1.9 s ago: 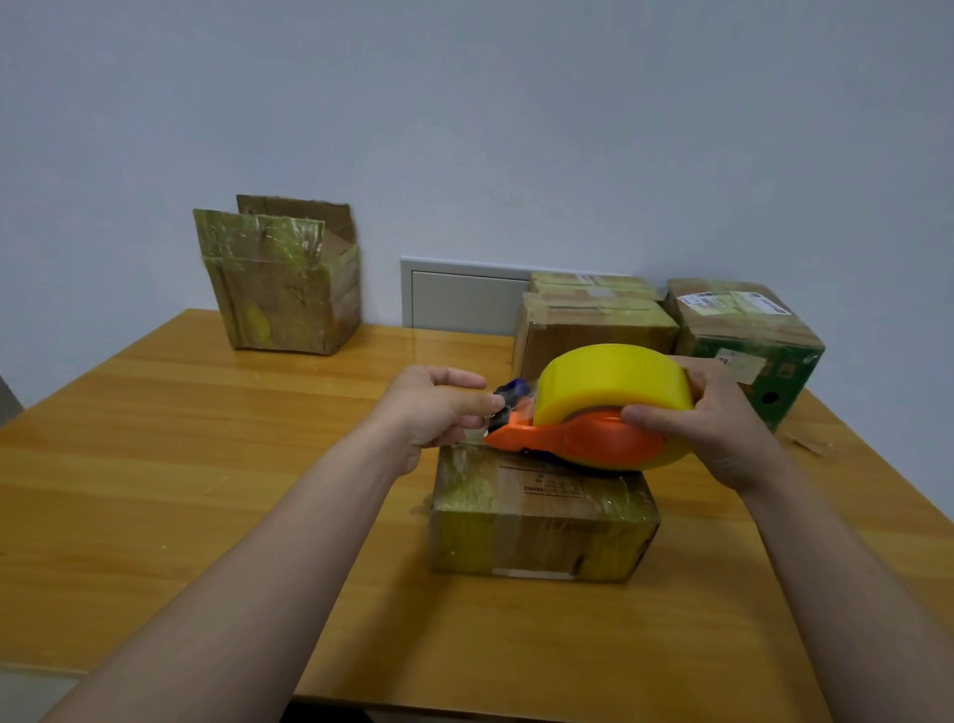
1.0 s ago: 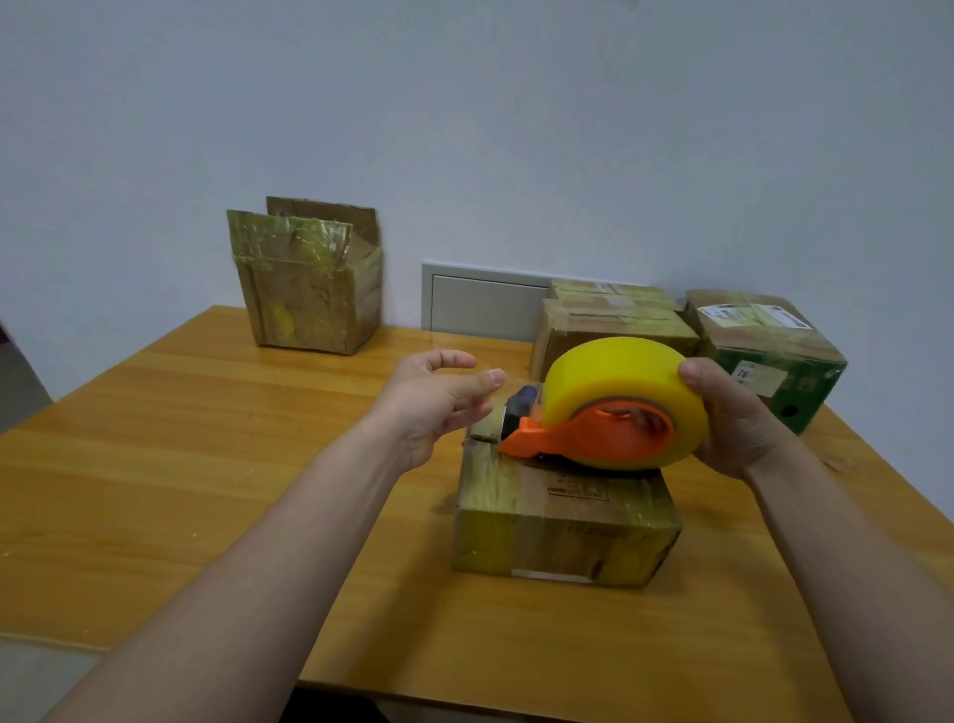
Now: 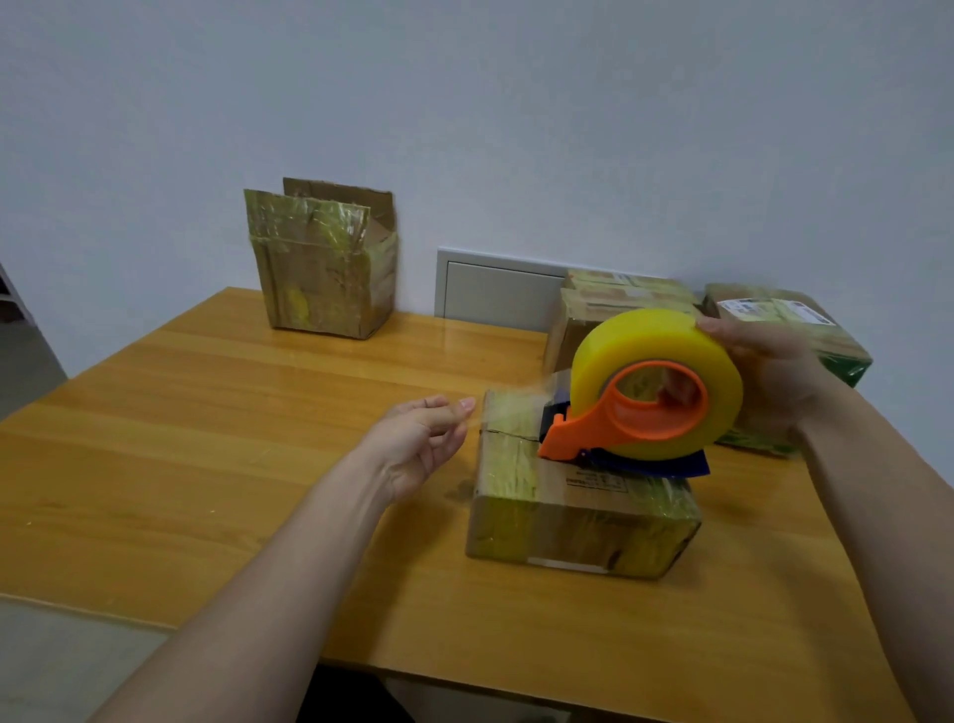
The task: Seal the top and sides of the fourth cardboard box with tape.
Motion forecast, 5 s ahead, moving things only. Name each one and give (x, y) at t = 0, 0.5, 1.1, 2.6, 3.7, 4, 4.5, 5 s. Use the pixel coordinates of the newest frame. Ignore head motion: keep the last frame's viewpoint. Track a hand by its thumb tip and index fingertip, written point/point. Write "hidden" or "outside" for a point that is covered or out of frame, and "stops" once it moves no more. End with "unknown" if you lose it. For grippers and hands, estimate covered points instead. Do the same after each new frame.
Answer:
orange tape dispenser with yellow tape roll: (647, 395) (646, 399) (643, 399) (639, 409) (725, 429) (730, 429) (802, 465) (748, 515)
small flat taped cardboard box: (578, 498) (578, 498) (578, 498) (575, 495) (539, 479) (551, 484) stops
left hand: (474, 409)/(454, 399) (475, 418)/(456, 412) (481, 429)/(466, 423) (523, 464)/(524, 403) (487, 452)/(499, 398) (608, 485)/(552, 371) (594, 487)/(551, 394) (593, 485)/(553, 396)
right hand: (699, 328)/(650, 353) (689, 329)/(644, 348) (688, 338)/(649, 363) (685, 348)/(645, 379) (781, 363)/(722, 381) (790, 367)/(720, 381) (841, 401)/(773, 377) (814, 475)/(736, 465)

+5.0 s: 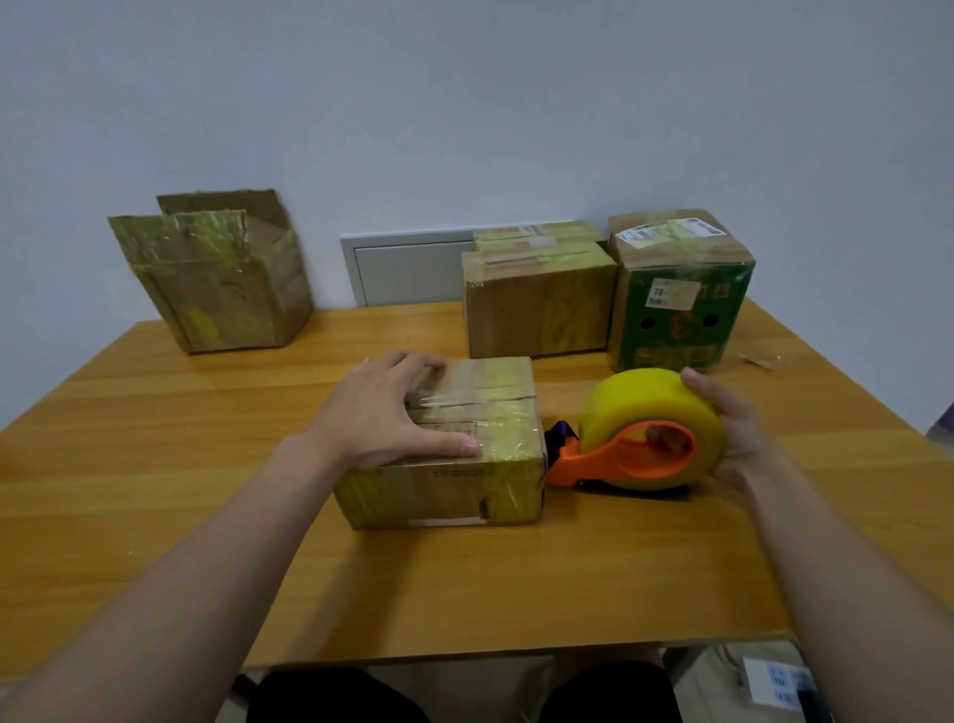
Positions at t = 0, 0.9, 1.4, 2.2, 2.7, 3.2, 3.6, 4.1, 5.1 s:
orange tape dispenser with yellow tape roll: (645, 437) (609, 433) (609, 435) (608, 443) (609, 444) (590, 448) (581, 447) (577, 447) (615, 429)
small flat taped cardboard box: (446, 447) (415, 444) (412, 446) (407, 445) (383, 444) (364, 451) stops
left hand: (479, 442)/(450, 364) (438, 443)/(421, 360) (437, 438)/(428, 362) (531, 440)/(521, 357) (497, 436)/(503, 400) (488, 449)/(496, 389) (501, 443)/(490, 390) (508, 438)/(489, 392) (498, 456)/(476, 348)
right hand: (684, 386)/(638, 391) (649, 385)/(602, 387) (636, 394)/(609, 383) (550, 386)/(579, 390) (567, 372)/(570, 372) (597, 389)/(588, 391) (594, 405)/(583, 396) (539, 381)/(552, 406) (636, 380)/(615, 402)

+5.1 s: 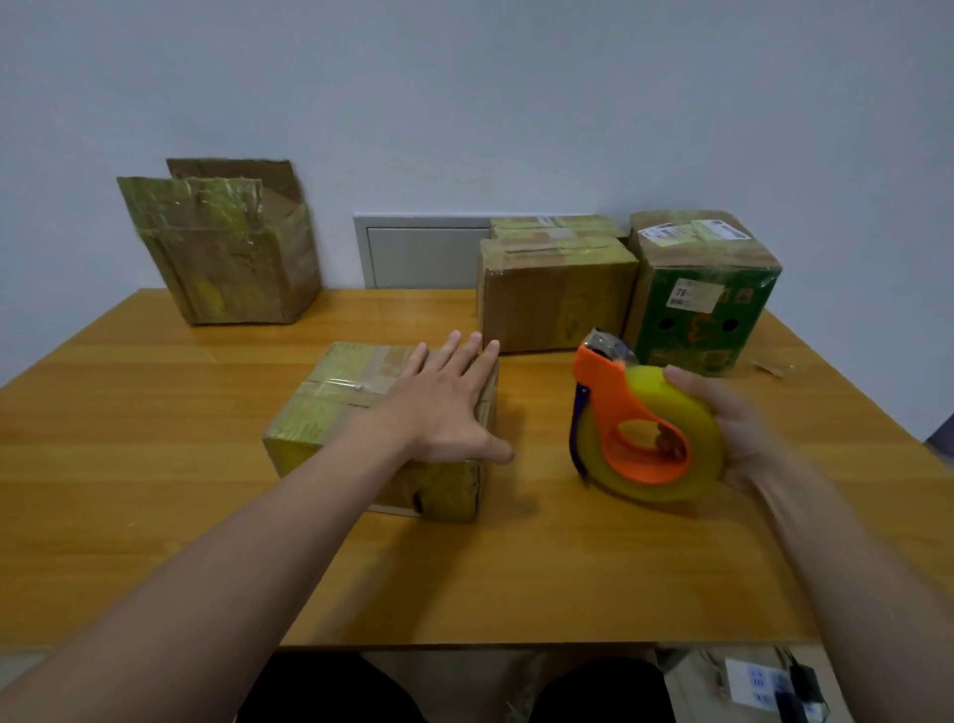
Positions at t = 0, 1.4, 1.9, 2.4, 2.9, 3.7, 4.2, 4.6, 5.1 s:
orange tape dispenser with yellow tape roll: (642, 428) (593, 394) (593, 394) (593, 394) (593, 394) (593, 394) (593, 394) (611, 413) (626, 412)
small flat taped cardboard box: (386, 434) (404, 441) (403, 449) (397, 440) (406, 439) (409, 444) (399, 434) (386, 420) (398, 406)
left hand: (516, 447)/(496, 336) (390, 361)/(381, 327) (400, 372)/(395, 333) (365, 382)/(355, 337) (341, 371)/(331, 357) (361, 387)/(333, 343) (477, 442)/(460, 343) (461, 471)/(492, 358) (457, 429)/(478, 374)
right hand: (671, 379)/(640, 400) (532, 329)/(571, 324) (384, 366)/(413, 334) (402, 365)/(416, 325) (470, 381)/(490, 355) (466, 413)/(511, 361) (575, 338)/(580, 304) (584, 402)/(616, 411) (658, 358)/(643, 399)

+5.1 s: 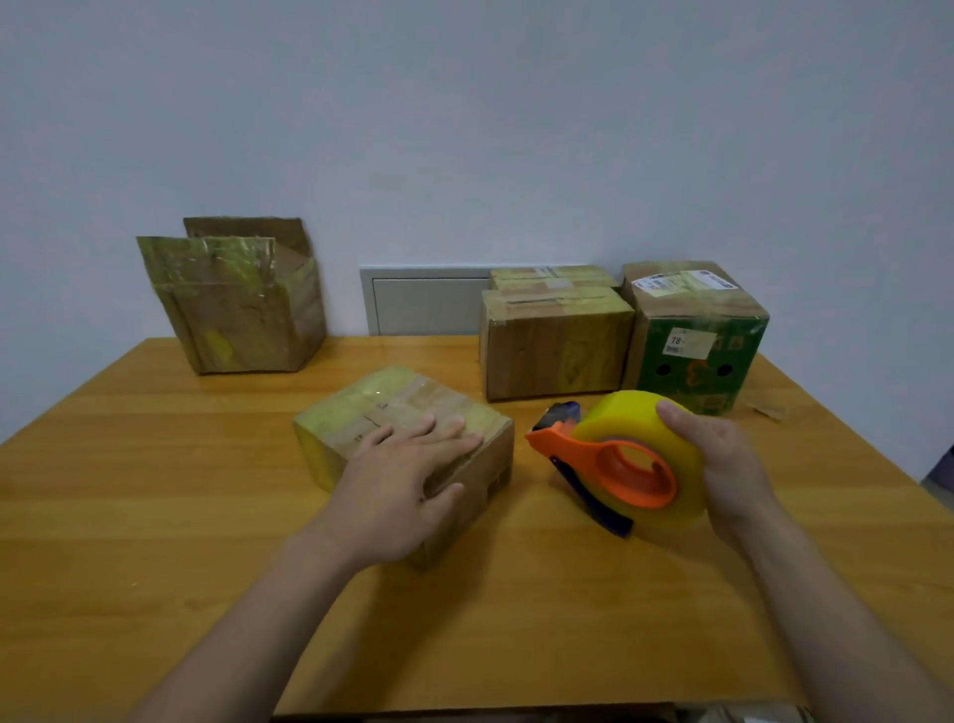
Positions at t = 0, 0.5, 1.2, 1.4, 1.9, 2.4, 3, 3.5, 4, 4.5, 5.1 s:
orange tape dispenser with yellow tape roll: (630, 461) (634, 453) (511, 411) (505, 417) (508, 439) (510, 452) (512, 454) (514, 452) (511, 453) (503, 453) (507, 442)
small flat taped cardboard box: (407, 458) (417, 475) stops
left hand: (466, 480)/(485, 424) (404, 463)/(458, 437) (399, 392)/(397, 400) (396, 392)/(395, 404) (394, 412)/(404, 419) (394, 429)/(399, 445) (382, 414)/(388, 425) (390, 440)/(389, 421) (387, 439)/(389, 429) (390, 431)/(397, 436) (392, 422)/(397, 392)
right hand: (660, 410)/(646, 446) (691, 418)/(665, 448) (532, 377)/(538, 399) (519, 381)/(536, 411) (521, 410)/(533, 432) (516, 460)/(530, 454) (527, 464)/(529, 448) (526, 459)/(533, 450) (522, 463)/(530, 452) (511, 473)/(521, 452) (509, 474)/(518, 446)

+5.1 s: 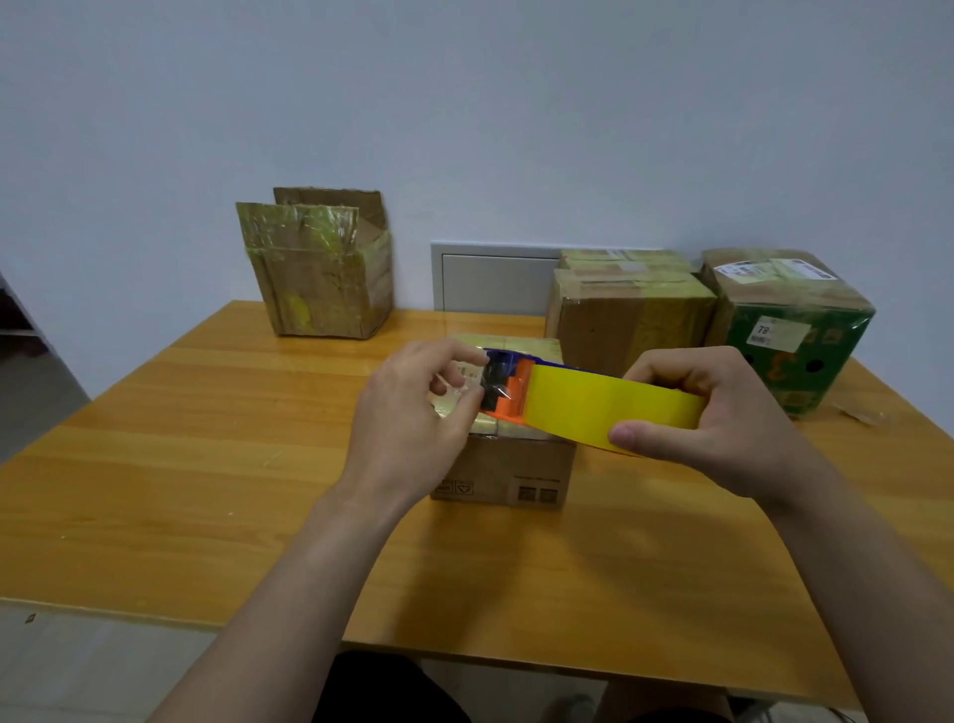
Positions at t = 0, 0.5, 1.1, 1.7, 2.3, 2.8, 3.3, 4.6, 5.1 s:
orange tape dispenser with yellow tape roll: (604, 407) (605, 405) (605, 415) (601, 431) (609, 421) (629, 409) (618, 415) (688, 409) (690, 426)
left hand: (479, 384)/(486, 355) (492, 395)/(497, 360) (499, 427)/(524, 374) (535, 463)/(515, 421) (529, 456)/(519, 419) (509, 418)/(504, 416) (503, 367)/(506, 385) (442, 385)/(439, 393) (442, 400)/(436, 412)
right hand: (609, 435)/(612, 413) (615, 426)/(617, 408) (616, 434)/(621, 420) (600, 457)/(610, 427) (615, 436)/(625, 422) (640, 390)/(642, 406) (635, 373)/(606, 387) (711, 349)/(681, 383) (671, 375)/(667, 405)

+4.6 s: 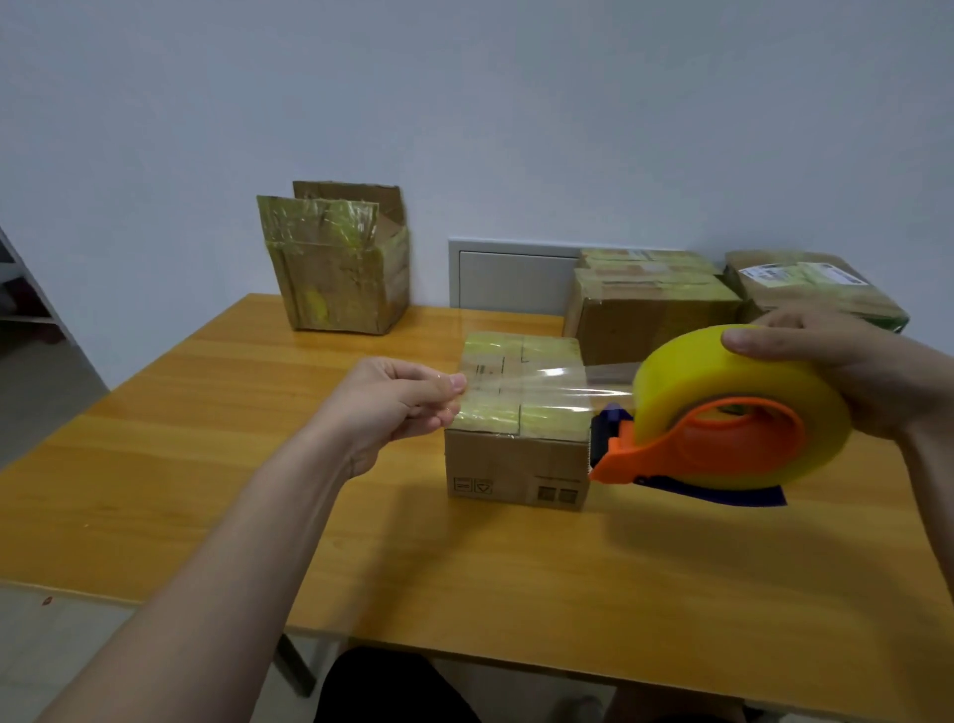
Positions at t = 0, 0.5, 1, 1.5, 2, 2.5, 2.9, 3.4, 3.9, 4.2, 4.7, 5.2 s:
orange tape dispenser with yellow tape roll: (726, 417) (724, 434) (703, 455) (691, 469) (687, 476) (688, 478) (683, 481) (672, 485) (680, 497) (683, 497) (720, 485) (715, 494)
left hand: (466, 384)/(463, 393) (465, 400)/(458, 411) (443, 407)/(438, 417) (445, 411)/(439, 420) (446, 417)/(440, 430) (449, 420)/(453, 436) (441, 393)/(439, 379) (610, 387)/(584, 353) (596, 393)/(575, 349) stops
right hand: (757, 358)/(716, 390) (709, 382)/(697, 411) (679, 403)/(678, 429) (688, 431)/(670, 449) (693, 437)/(676, 458) (688, 432)/(672, 460) (669, 433)/(665, 459) (657, 417)/(652, 435) (721, 428)/(671, 439) (626, 425)/(634, 440) (668, 403)/(663, 408) (702, 424)/(693, 418)

